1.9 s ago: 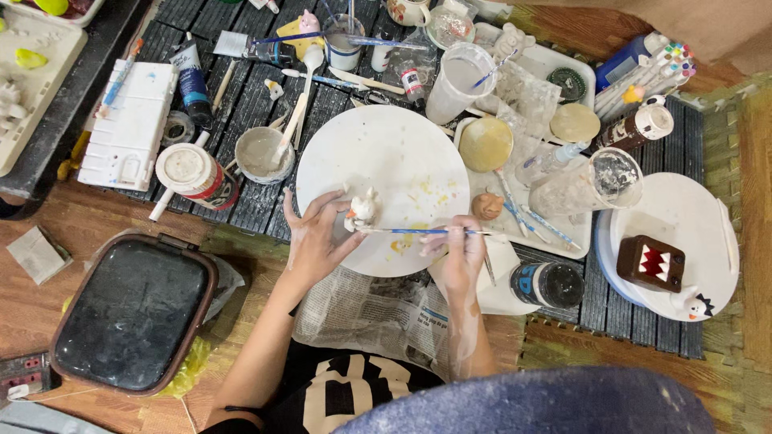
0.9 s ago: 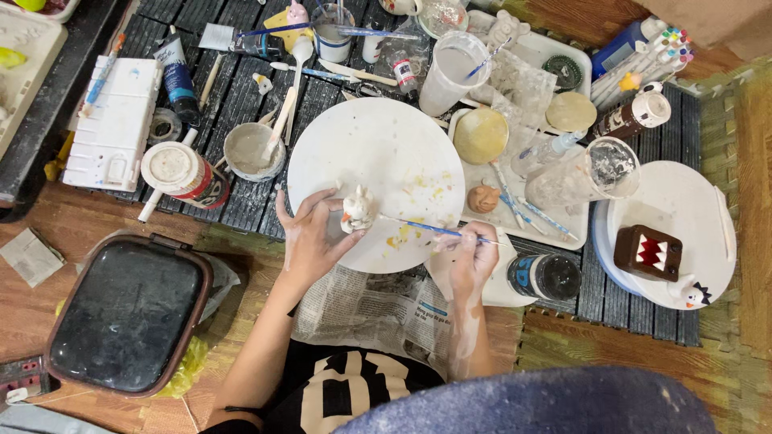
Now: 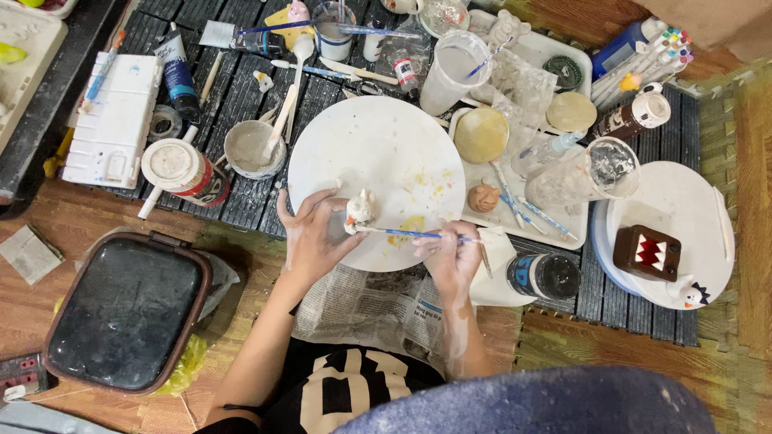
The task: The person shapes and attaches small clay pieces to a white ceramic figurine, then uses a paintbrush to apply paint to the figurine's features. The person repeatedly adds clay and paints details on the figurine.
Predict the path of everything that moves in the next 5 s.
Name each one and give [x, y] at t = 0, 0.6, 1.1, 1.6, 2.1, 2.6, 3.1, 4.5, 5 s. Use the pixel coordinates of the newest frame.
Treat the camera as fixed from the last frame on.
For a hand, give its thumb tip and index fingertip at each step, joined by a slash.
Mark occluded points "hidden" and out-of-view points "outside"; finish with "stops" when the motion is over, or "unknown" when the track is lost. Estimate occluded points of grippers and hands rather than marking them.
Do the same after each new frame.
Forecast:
thin blue paintbrush: [417, 234] [446, 228] [443, 235] [429, 228] [449, 229] [445, 234] [447, 234] [434, 238] [434, 252]
right hand: [451, 231]/[447, 227] [472, 229]/[465, 228] [472, 233]/[464, 232] [465, 226]/[456, 224] [485, 228]/[472, 226] [483, 233]/[471, 230] [485, 231]/[472, 227] [473, 236]/[462, 237] [464, 257]/[459, 251]

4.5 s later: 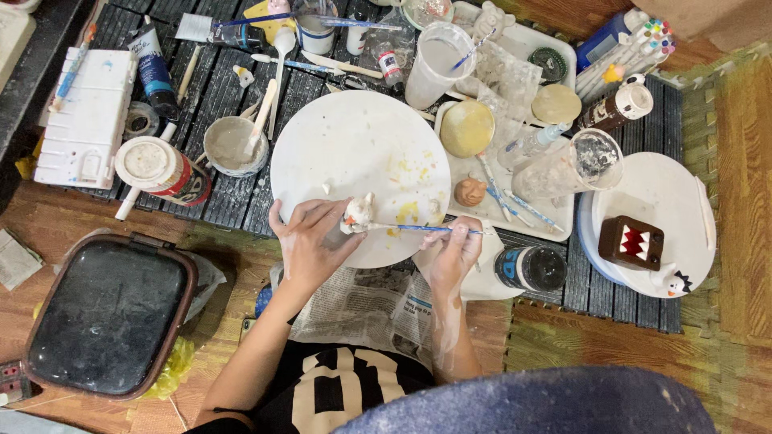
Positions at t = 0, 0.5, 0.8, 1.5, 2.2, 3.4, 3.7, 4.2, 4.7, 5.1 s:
white figurine with orange detail: [357, 215] [358, 215] [359, 216] [357, 217] [358, 216] [357, 217] [356, 215] [353, 215] [348, 205] [341, 205]
thin blue paintbrush: [425, 228] [425, 242] [427, 242] [435, 236] [424, 224] [427, 226] [423, 226] [427, 220] [452, 216] [425, 222]
left hand: [362, 235]/[348, 201] [367, 234]/[346, 207] [364, 237]/[347, 211] [368, 234]/[346, 210] [363, 237]/[348, 208] [365, 235]/[349, 206] [364, 235]/[348, 205] [360, 236]/[348, 205] [351, 234]/[338, 202] [349, 228]/[329, 197]
right hand: [464, 225]/[453, 227] [455, 247]/[450, 241] [460, 243]/[452, 238] [468, 242]/[459, 234] [460, 211]/[449, 213] [460, 222]/[452, 221] [457, 222]/[449, 220] [460, 213]/[451, 212] [492, 212]/[478, 212] [465, 214]/[452, 213]

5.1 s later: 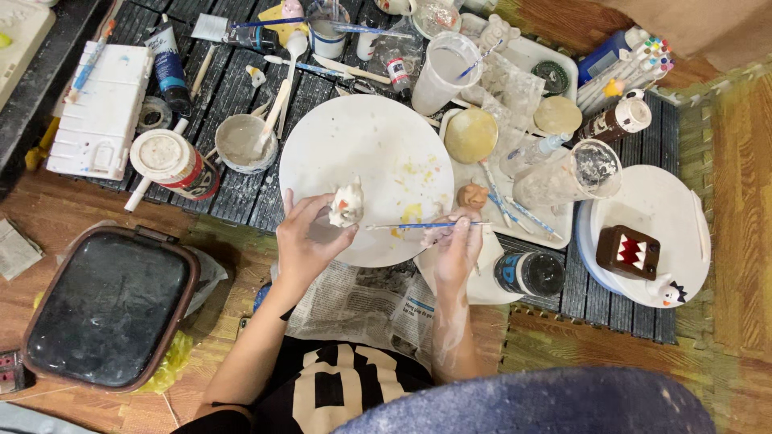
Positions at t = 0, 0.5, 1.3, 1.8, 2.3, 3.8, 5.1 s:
white figurine with orange detail: [346, 205] [340, 205] [206, 219] [51, 224] [85, 201] outside hidden
thin blue paintbrush: [427, 225] [432, 214] [414, 139] [309, 150] [270, 120] hidden [267, 86]
left hand: [353, 228]/[335, 197] [349, 229]/[333, 202] [250, 224]/[207, 210] [114, 230]/[63, 222] [138, 215]/[102, 199] [18, 180]/outside [396, 249]/[374, 230]
right hand: [466, 219]/[454, 218] [465, 212]/[453, 208] [416, 189]/[399, 168] [313, 143]/[309, 150] [227, 105]/[239, 67] [85, 170]/[34, 141] [398, 256]/[395, 247]

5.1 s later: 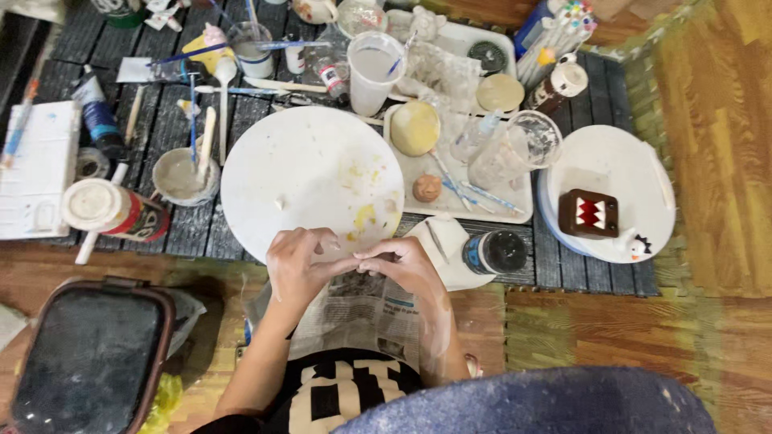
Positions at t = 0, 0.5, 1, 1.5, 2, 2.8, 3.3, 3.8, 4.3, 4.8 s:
small white clay piece: [280, 203] [280, 203] [280, 203] [292, 207] [305, 212] [327, 223] hidden hidden hidden hidden
left hand: [357, 259]/[330, 245] [359, 268]/[331, 246] [362, 244]/[345, 248] [308, 218]/[290, 199] [306, 219]/[294, 205] [319, 231]/[304, 221] [258, 238]/[239, 224] [266, 234]/[261, 227] [338, 234]/[318, 229] [338, 246]/[336, 242]
right hand: [364, 265]/[360, 257] [362, 264]/[364, 266] [369, 250]/[366, 246] [384, 238]/[381, 233] [359, 236]/[359, 225] [336, 224]/[332, 222] [241, 146]/[247, 128] [294, 209]/[297, 201] [345, 240]/[340, 232] [403, 240]/[398, 232]

